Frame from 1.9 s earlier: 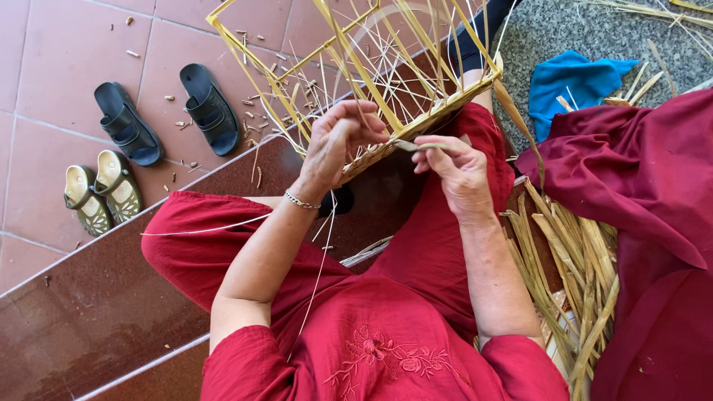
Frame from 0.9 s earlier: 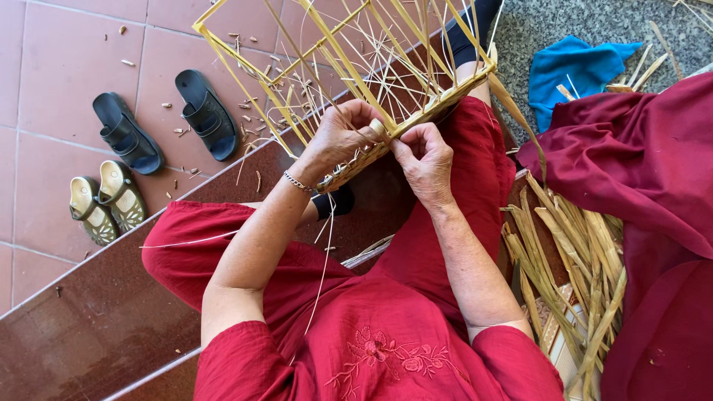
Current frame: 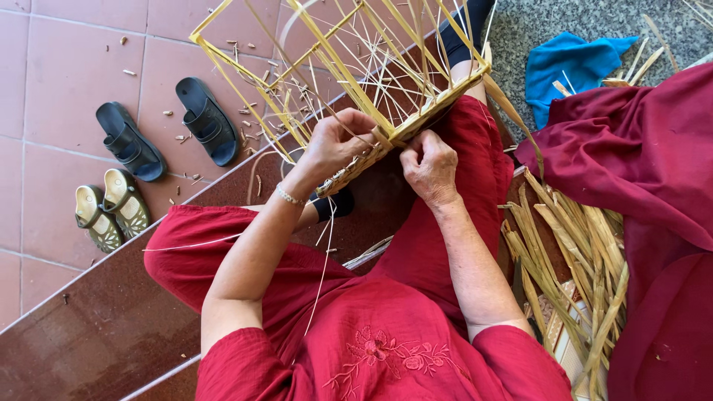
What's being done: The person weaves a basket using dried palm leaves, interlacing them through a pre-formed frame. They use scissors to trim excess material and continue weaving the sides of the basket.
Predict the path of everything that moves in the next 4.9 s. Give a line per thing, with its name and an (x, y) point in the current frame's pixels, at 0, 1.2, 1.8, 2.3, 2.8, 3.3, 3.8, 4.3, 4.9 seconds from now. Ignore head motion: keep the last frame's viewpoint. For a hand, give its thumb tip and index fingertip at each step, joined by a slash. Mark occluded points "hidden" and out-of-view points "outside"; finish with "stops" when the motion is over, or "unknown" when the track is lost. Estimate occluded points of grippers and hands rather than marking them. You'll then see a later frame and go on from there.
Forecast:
long thin dried palm strip: (334, 114) (341, 126) (364, 131) (332, 122) (328, 124) (324, 130) (324, 133) (325, 216) (384, 129)
left hand: (373, 139)/(375, 131) (378, 151)/(370, 140) (376, 150)/(369, 139) (382, 134)/(379, 104) (381, 113)/(395, 107) (387, 126)/(390, 119) (391, 129)/(393, 122) (389, 148)/(393, 129) (392, 138)/(393, 125)
right hand: (411, 147)/(416, 145) (383, 151)/(403, 141) (405, 149)/(407, 152) (409, 143)/(408, 157) (407, 135)/(415, 135) (398, 135)/(411, 138) (393, 144)/(401, 137) (420, 155)/(425, 156) (437, 137)/(427, 140)

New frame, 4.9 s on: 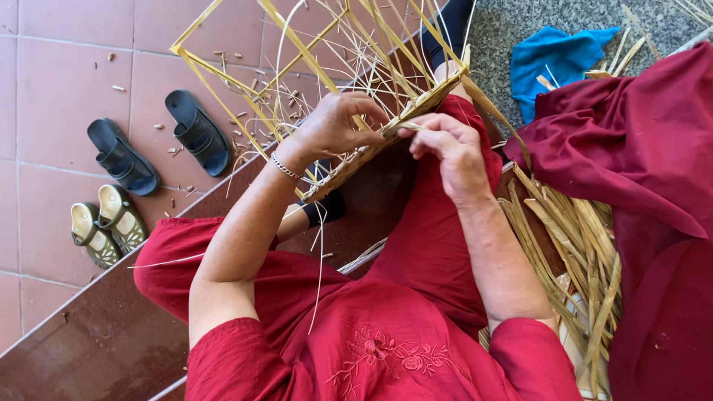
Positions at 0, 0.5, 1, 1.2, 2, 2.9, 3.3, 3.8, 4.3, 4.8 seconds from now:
long thin dried palm strip: (373, 128) (370, 135) (318, 166) (367, 246) (283, 131) (279, 125) (279, 115) (273, 119) (263, 163) (385, 121)
left hand: (381, 138)/(382, 124) (376, 115)/(375, 90) (377, 116)/(382, 109) (377, 118)/(380, 112) (375, 116)/(379, 107) (381, 123)/(389, 114) (392, 129)/(391, 116) (388, 106)/(384, 79) (380, 114)/(382, 109) (381, 117)/(385, 112)
right hand: (426, 134)/(416, 137) (391, 131)/(402, 132) (391, 128)/(404, 132) (391, 127)/(405, 129) (386, 134)/(396, 126) (409, 125)/(413, 128) (410, 119)/(409, 122) (398, 124)/(408, 120) (393, 122)/(404, 125) (394, 126)/(403, 123)

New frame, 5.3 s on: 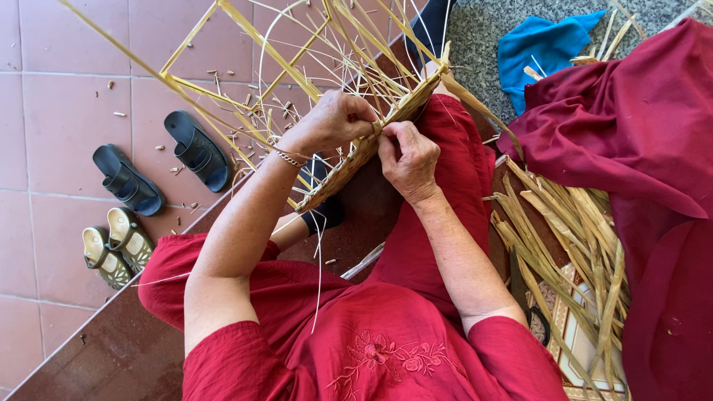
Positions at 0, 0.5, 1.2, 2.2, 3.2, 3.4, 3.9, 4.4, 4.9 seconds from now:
long thin dried palm strip: (245, 131) (255, 114) (273, 138) (262, 139) (336, 108) (321, 249) (254, 134) (237, 168) (186, 121)
wide brown dried palm strip: (491, 116) (491, 116) (491, 116) (491, 116) (491, 116) (491, 116) (488, 128) (588, 97) outside
left hand: (370, 129)/(377, 119) (381, 119)/(376, 119) (381, 114)/(377, 94) (388, 119)/(392, 114) (386, 133)/(383, 124) (389, 129)/(379, 126) (374, 147)/(370, 144) (363, 151)/(364, 141) (360, 216)/(363, 208)
right hand: (385, 136)/(390, 132) (409, 134)/(408, 138) (392, 118)/(388, 112) (395, 118)/(406, 119) (392, 138)/(400, 140) (393, 143)/(399, 144) (439, 128)/(442, 116) (455, 117)/(455, 109) (461, 78)/(459, 66)

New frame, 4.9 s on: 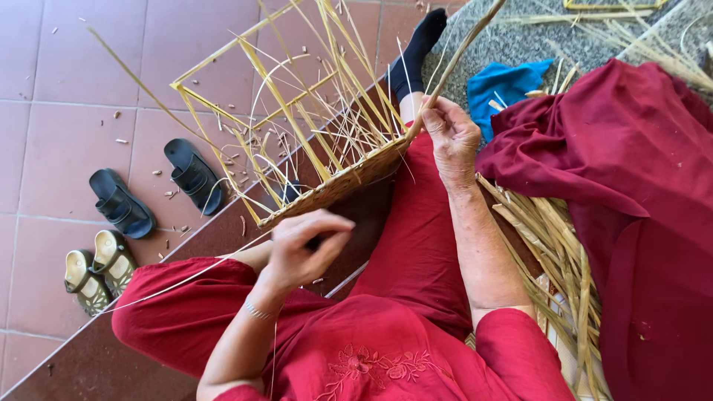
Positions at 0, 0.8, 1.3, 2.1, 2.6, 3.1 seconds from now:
wide brown dried palm strip: (459, 53) (426, 41) (393, 77) (457, 80) (406, 108) (419, 99)
left hand: (336, 231)/(339, 223) (407, 127)/(409, 116) (397, 116)/(398, 113) (368, 111)/(376, 92) (388, 109)/(392, 96) (393, 133)/(392, 129)
right hand: (425, 115)/(423, 105) (414, 125)/(423, 106) (411, 139)/(422, 122) (452, 97)/(445, 99) (432, 108)/(425, 126) (408, 140)/(410, 134)

